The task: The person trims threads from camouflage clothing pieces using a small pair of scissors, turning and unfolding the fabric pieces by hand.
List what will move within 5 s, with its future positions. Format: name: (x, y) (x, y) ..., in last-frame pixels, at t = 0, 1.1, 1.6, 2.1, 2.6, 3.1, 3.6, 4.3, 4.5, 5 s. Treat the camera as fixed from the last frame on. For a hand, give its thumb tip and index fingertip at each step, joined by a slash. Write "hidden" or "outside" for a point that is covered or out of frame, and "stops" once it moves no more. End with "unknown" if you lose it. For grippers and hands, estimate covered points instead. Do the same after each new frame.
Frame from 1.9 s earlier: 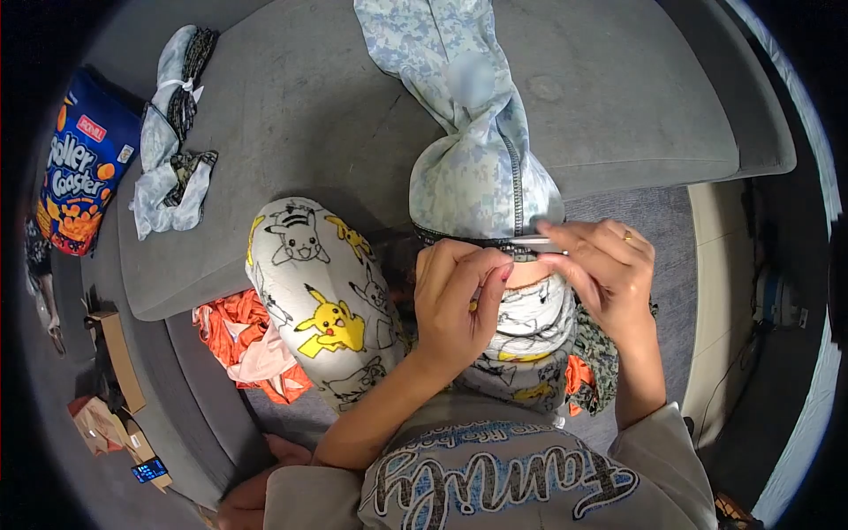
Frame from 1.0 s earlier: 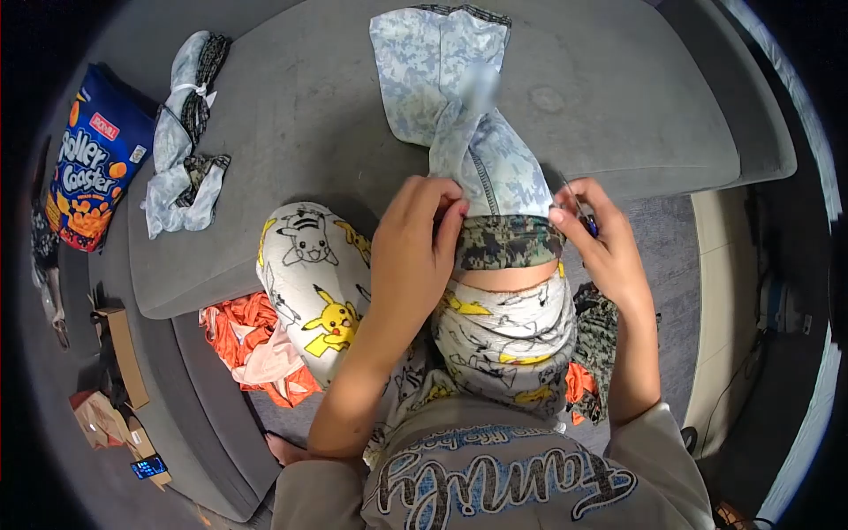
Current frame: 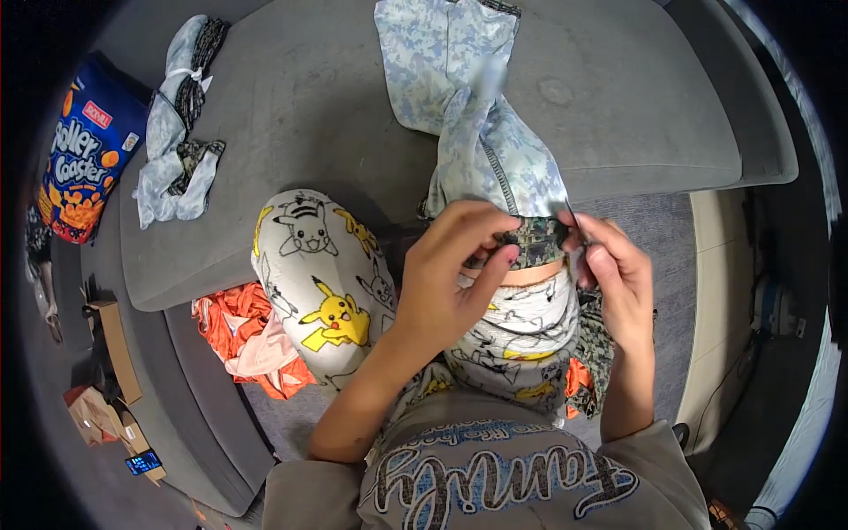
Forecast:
small blue-handled thread snips: (582, 241) (553, 234) (550, 234) (597, 240) (573, 261) (588, 269) (539, 330) (551, 325) (550, 320) (581, 293)
right hand: (592, 242)/(569, 215) (569, 251)/(564, 218) (566, 249)/(560, 218) (577, 257)/(586, 213) (575, 271)/(570, 238) (589, 272)/(571, 236) (548, 302)/(491, 322) (553, 297)/(508, 326) (550, 293)/(509, 320) (595, 271)/(553, 284)

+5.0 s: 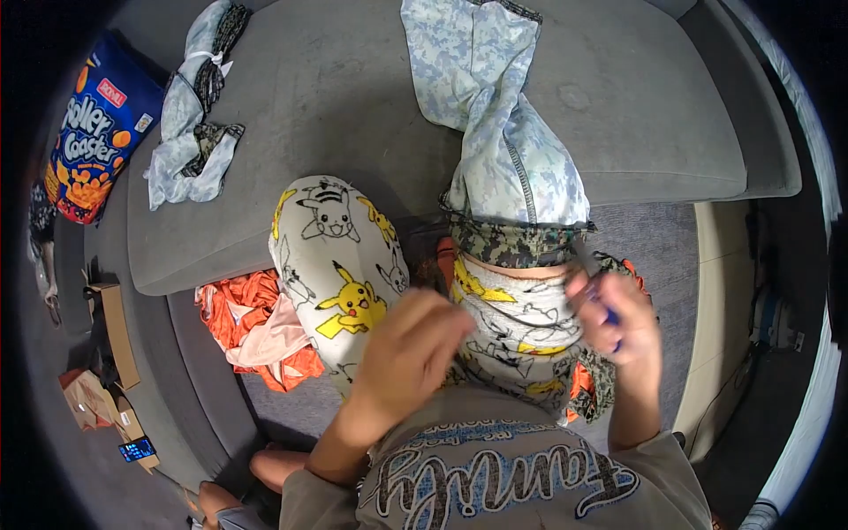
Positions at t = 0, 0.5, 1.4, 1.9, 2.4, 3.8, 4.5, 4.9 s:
small blue-handled thread snips: (595, 289) (602, 107) hidden hidden (640, 126) (595, 115) (525, 128) (206, 352)
camouflage fabric sleeve: (502, 132) (502, 132) (627, 195) (629, 207) (556, 272) hidden hidden hidden
camouflage fabric sleeve: (191, 164) (191, 164) (191, 164) (191, 164) (191, 164) (191, 164) (169, 161) (242, 255)
left hand: (459, 327)/(461, 317) (441, 254)/(442, 241) (582, 409)/(581, 398) (548, 366)/(550, 351) (234, 219)/(254, 186) (281, 193)/(273, 171) (220, 77)/(233, 82) (96, 262)/(112, 220)
right hand: (611, 266)/(570, 278) (603, 111)/(612, 95) (681, 82)/(671, 55) (689, 108)/(652, 74) (769, 302)/(760, 285) (594, 123)/(598, 98) (564, 55)/(553, 52) (402, 172)/(406, 121)

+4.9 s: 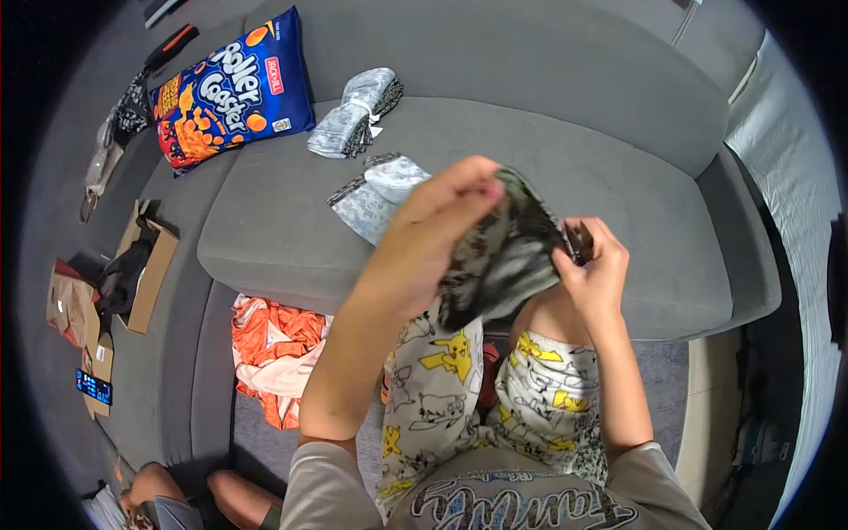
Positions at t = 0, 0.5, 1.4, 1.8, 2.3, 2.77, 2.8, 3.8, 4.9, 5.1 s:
small blue-handled thread snips: (578, 242) (461, 457) (510, 249) (498, 252) (499, 247) (499, 245) (499, 245) (502, 241) (495, 239) (496, 237)
camouflage fabric sleeve: (470, 252) (378, 319) (394, 259) (400, 249) (400, 251) stops
left hand: (487, 188)/(507, 184) (474, 390)/(437, 357) (466, 272)/(464, 265) (474, 270)/(473, 259) (491, 283)/(488, 264) (496, 291)/(491, 268) (496, 291)/(491, 268) (499, 295)/(496, 270) (491, 281)/(497, 271) (491, 280)/(496, 271)
right hand: (552, 250)/(563, 227) (498, 358)/(491, 337) (544, 275)/(533, 261) (508, 315)/(514, 273) (516, 307)/(522, 274) (516, 305)/(521, 274) (517, 305)/(521, 274) (531, 299)/(525, 268) stops

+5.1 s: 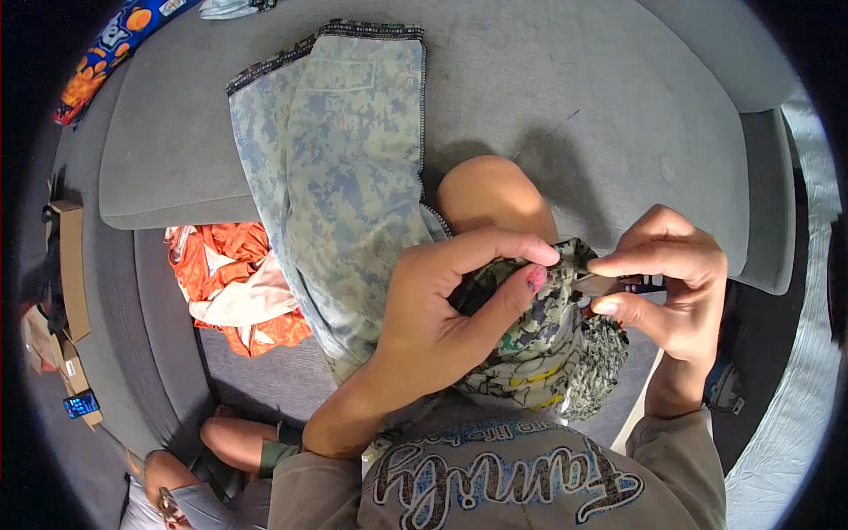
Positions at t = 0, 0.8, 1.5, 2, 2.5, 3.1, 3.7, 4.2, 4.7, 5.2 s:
small blue-handled thread snips: (617, 282) (609, 287) (640, 293) (655, 295) (626, 294) (646, 311) (564, 289) (620, 252) (687, 240) (651, 314)
camouflage fabric sleeve: (344, 212) (341, 211) (348, 215) (350, 214) (351, 190) (334, 189) (364, 214) (366, 213) (366, 213) (397, 220)
left hand: (534, 277)/(545, 258) (534, 276)/(521, 227) (559, 295)/(557, 253) (531, 318)/(564, 327) (441, 298)/(482, 266) (499, 266)/(503, 254) (507, 334)/(504, 331) (541, 354)/(549, 347) (574, 333)/(599, 290) (599, 325)/(606, 306)
right hand: (596, 310)/(597, 261) (594, 310)/(597, 262) (617, 246)/(611, 230) (617, 282)/(623, 267) (628, 267)/(607, 242) (640, 327)/(627, 264) (561, 312)/(568, 258) (604, 282)/(621, 237) (688, 241)/(685, 217) (605, 335)/(616, 292)

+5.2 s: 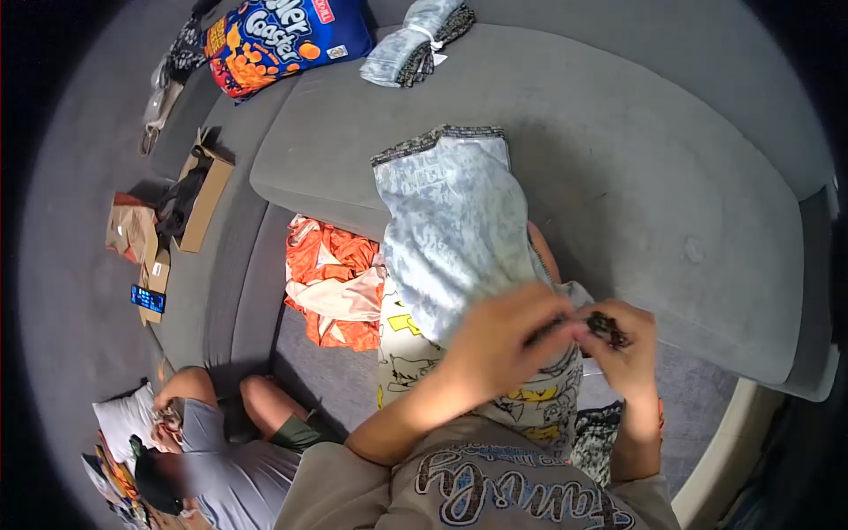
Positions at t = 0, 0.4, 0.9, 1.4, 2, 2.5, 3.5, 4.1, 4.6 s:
small blue-handled thread snips: (615, 337) (714, 241) (586, 289) (599, 333) (618, 342) (751, 174) (636, 215) (606, 338) (582, 331)
camouflage fabric sleeve: (457, 245) (531, 252) (583, 199) (577, 214) (580, 215) (578, 191) (574, 156) (550, 214) (539, 218)
left hand: (550, 314)/(552, 298) (435, 162)/(424, 151) (544, 329)/(532, 325) (549, 293)/(533, 278) (561, 314)/(561, 278) (510, 100)/(517, 91) (510, 187)/(513, 180) (507, 323)/(507, 313) (518, 310)/(521, 297)
right hand: (573, 346)/(583, 311) (688, 229)/(686, 225) (542, 293)/(552, 273) (533, 331)/(563, 315) (577, 325)/(577, 319) (702, 148)/(704, 140) (606, 204)/(611, 188) (584, 328)/(594, 312) (569, 338)/(576, 294)

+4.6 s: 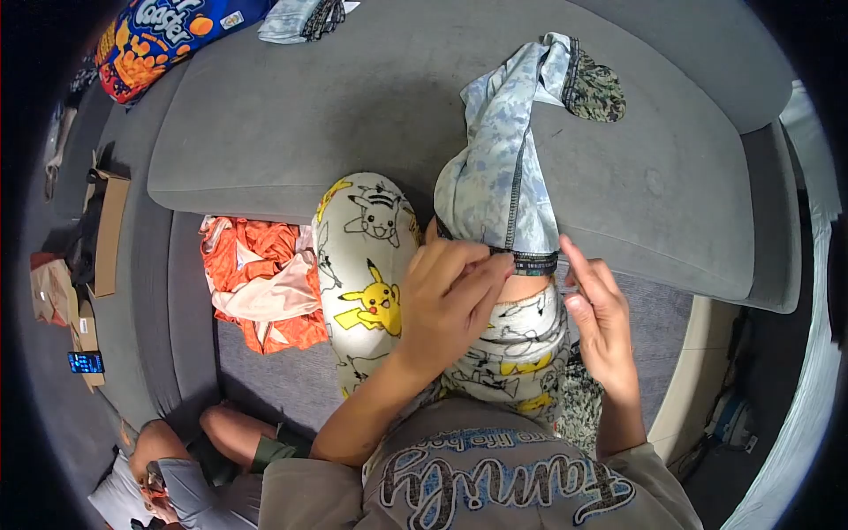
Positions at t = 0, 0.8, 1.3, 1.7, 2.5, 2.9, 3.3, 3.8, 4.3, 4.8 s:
small blue-handled thread snips: (579, 285) (538, 273) (554, 275) (560, 279) (539, 271) (520, 269) (528, 262) (569, 279) (593, 228) (555, 268)
camouflage fabric sleeve: (506, 159) (494, 161) (491, 158) (491, 158) (491, 148) (482, 149) (474, 147) (478, 148) (499, 154) (492, 129)
left hand: (500, 274)/(505, 258) (496, 293)/(503, 280) (459, 290)/(467, 282) (422, 254)/(423, 233) (469, 255)/(471, 240) (459, 287)/(461, 273) (429, 288)/(428, 278) (450, 254)/(457, 228) (442, 222)/(449, 197) (491, 251)/(490, 237)
right hand: (565, 295)/(565, 244) (526, 285)/(532, 245) (535, 286)/(541, 249) (545, 285)/(548, 238) (523, 290)/(533, 243) (508, 285)/(516, 243) (510, 276)/(515, 235) (536, 264)/(542, 241) (567, 228)/(566, 216) (519, 266)/(529, 241)

